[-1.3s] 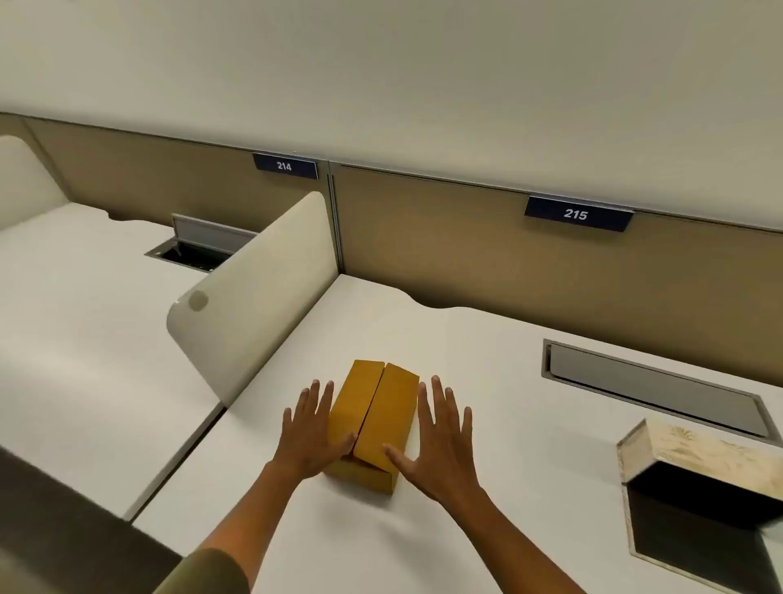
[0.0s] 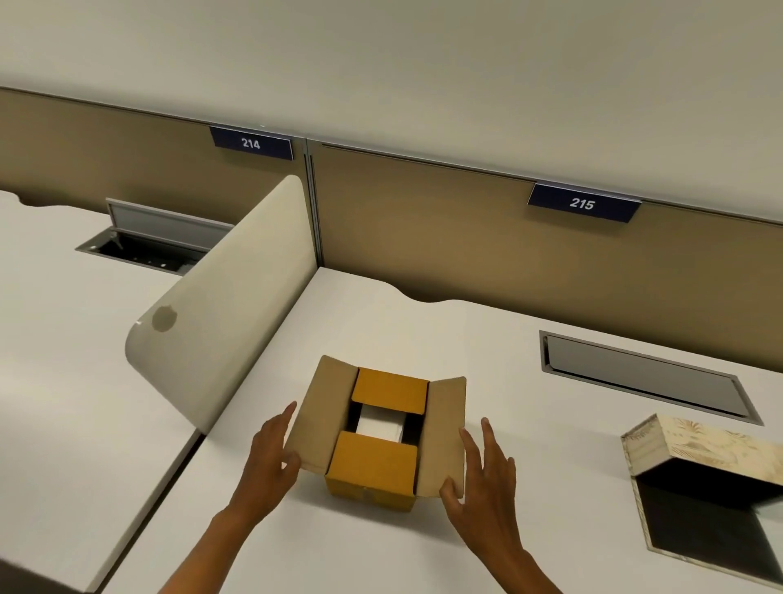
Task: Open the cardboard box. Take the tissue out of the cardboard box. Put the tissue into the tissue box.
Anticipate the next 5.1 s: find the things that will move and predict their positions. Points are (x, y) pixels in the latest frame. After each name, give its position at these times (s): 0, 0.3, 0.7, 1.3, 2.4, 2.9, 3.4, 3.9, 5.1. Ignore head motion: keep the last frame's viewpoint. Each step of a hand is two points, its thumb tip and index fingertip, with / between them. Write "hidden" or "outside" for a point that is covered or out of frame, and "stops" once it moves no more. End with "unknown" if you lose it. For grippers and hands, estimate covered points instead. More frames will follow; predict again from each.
stack of white tissues: (380, 426) (380, 426) (380, 426) (380, 426) (380, 426) (385, 428) (393, 429) (397, 431) (647, 452)
left hand: (292, 453)/(294, 405) (312, 459)/(330, 422) (338, 425)/(352, 432) (353, 504)/(366, 444) (383, 438)/(352, 421) (392, 432)/(353, 421) (402, 439)/(374, 417) (401, 420)/(390, 421) (568, 456)/(545, 381)
right hand: (444, 484)/(460, 435) (446, 477)/(436, 437) (420, 445)/(411, 440) (386, 513)/(388, 491) (381, 432)/(403, 435) (383, 431)/(389, 438) (384, 430)/(385, 430) (385, 412)/(387, 414) (611, 410)/(590, 396)

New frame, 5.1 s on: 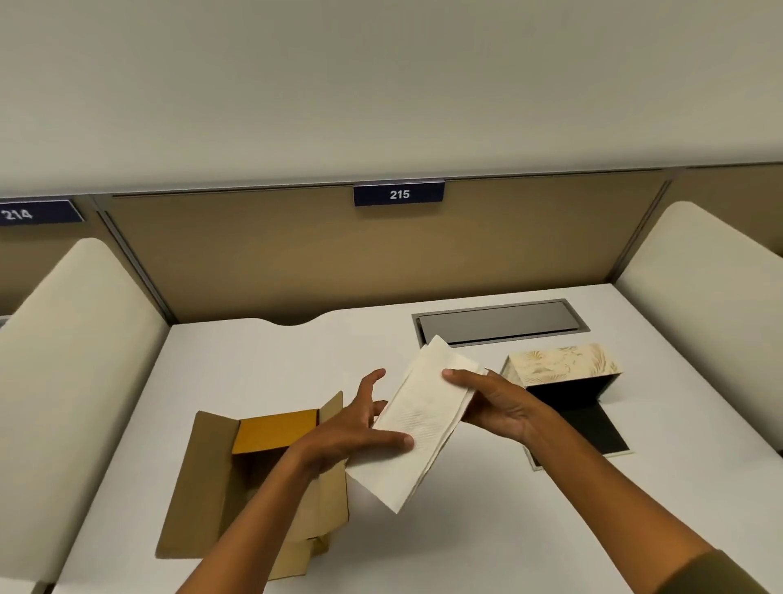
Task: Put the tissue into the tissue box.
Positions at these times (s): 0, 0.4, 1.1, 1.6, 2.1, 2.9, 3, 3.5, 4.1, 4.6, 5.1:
stack of white tissues: (418, 423) (529, 394) (628, 440) (615, 465) (605, 438) (578, 406) (575, 406) (576, 404) (583, 411) (583, 411) hidden
cream patterned tissue box: (565, 389) (565, 389) (565, 389) (565, 389) (565, 389) (565, 389) (565, 389) (565, 389) (557, 378) (568, 394) (577, 416)
left hand: (413, 436)/(389, 371) (492, 433)/(475, 403) (584, 470)/(571, 440) (575, 489)/(558, 453) (571, 465)/(544, 438) (541, 417)/(533, 420) (538, 414)/(529, 421) (539, 411)/(526, 411) (520, 374)/(517, 376) (530, 398)/(526, 396) (547, 443)/(542, 435)
right hand: (439, 378)/(430, 369) (557, 366)/(543, 357) (659, 470)/(649, 428) (638, 488)/(633, 452) (638, 459)/(628, 427) (603, 407)/(601, 409) (601, 405)/(603, 403) (601, 403)/(607, 402) (615, 359)/(609, 358) (628, 384)/(625, 379) (645, 430)/(644, 427)

